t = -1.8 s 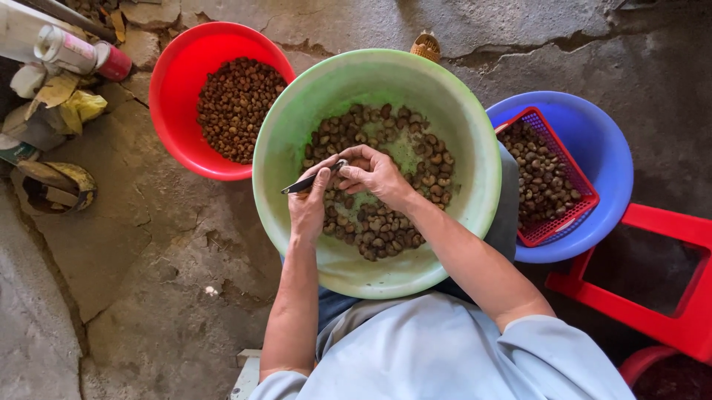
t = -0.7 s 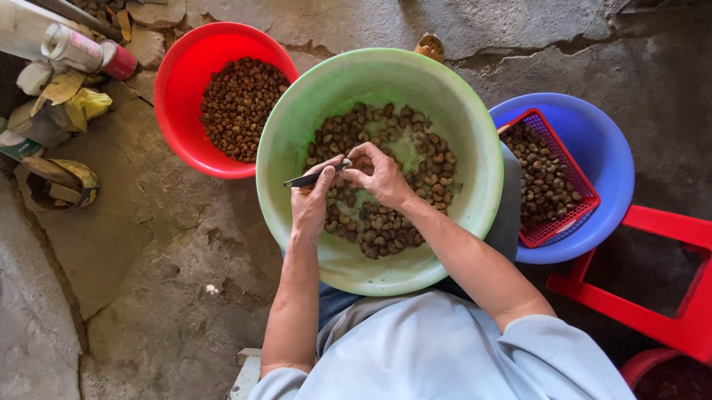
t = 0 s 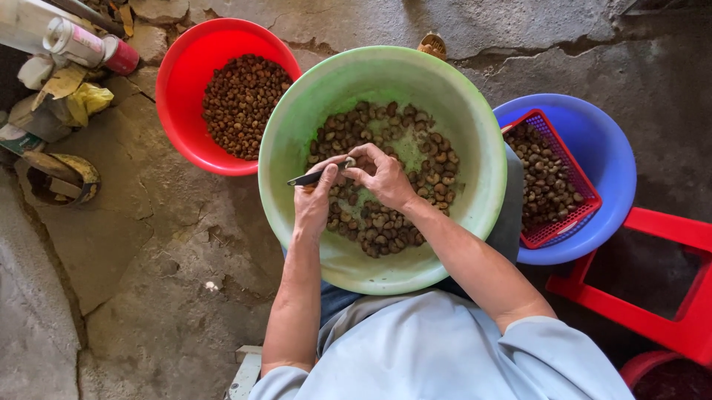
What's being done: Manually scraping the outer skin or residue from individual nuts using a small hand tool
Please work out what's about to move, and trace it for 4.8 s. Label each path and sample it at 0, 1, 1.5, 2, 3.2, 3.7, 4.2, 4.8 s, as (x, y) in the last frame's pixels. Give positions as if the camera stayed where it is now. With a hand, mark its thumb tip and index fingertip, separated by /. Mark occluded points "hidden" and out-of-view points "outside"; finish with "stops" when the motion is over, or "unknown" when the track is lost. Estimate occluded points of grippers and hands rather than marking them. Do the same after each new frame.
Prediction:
small black-handled knife: (314, 177) (311, 178) (312, 179) (312, 178) (310, 180) (305, 178) (302, 181) (294, 181)
cashew nut: (349, 162) (349, 163) (348, 160) (348, 159) (348, 158) (346, 159) (556, 111) hidden
left hand: (334, 165)/(341, 157) (331, 164)/(338, 156) (332, 166)/(339, 157) (334, 164)/(341, 156) (334, 165)/(340, 156) (322, 162)/(327, 154) (317, 163)/(327, 159) (309, 166)/(309, 154)
right hand: (344, 173)/(347, 156) (347, 171)/(351, 157) (348, 163)/(346, 157) (350, 162)/(344, 157) (349, 159)/(345, 157) (348, 159)/(346, 155) (554, 117)/(559, 112) (510, 139)/(504, 134)

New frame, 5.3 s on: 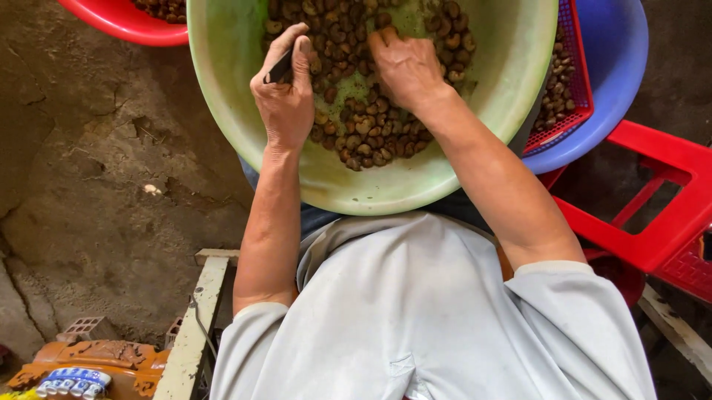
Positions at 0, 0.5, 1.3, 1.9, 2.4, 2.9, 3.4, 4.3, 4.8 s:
small black-handled knife: (281, 66) (299, 78) (330, 73) (320, 69) (328, 68) (334, 70) (333, 70) (318, 68) (327, 66)
left hand: (303, 48)/(302, 29) (330, 54)/(334, 44) (355, 57)/(349, 44) (347, 53)/(342, 40) (353, 55)/(350, 40) (360, 60)/(356, 45) (361, 60)/(356, 45) (347, 54)/(344, 43) (354, 55)/(353, 42)
right hand: (391, 58)/(378, 45) (350, 51)/(347, 50) (332, 46)/(338, 41) (331, 45)/(326, 15) (336, 49)/(327, 16) (330, 54)/(325, 20) (338, 48)/(326, 23) (340, 56)/(335, 44) (342, 52)/(334, 32)

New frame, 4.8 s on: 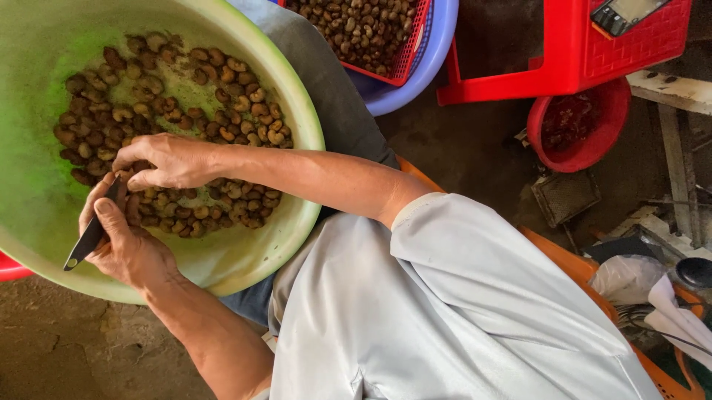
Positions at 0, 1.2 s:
left hand: (101, 205)/(102, 189) (90, 216)/(92, 193)

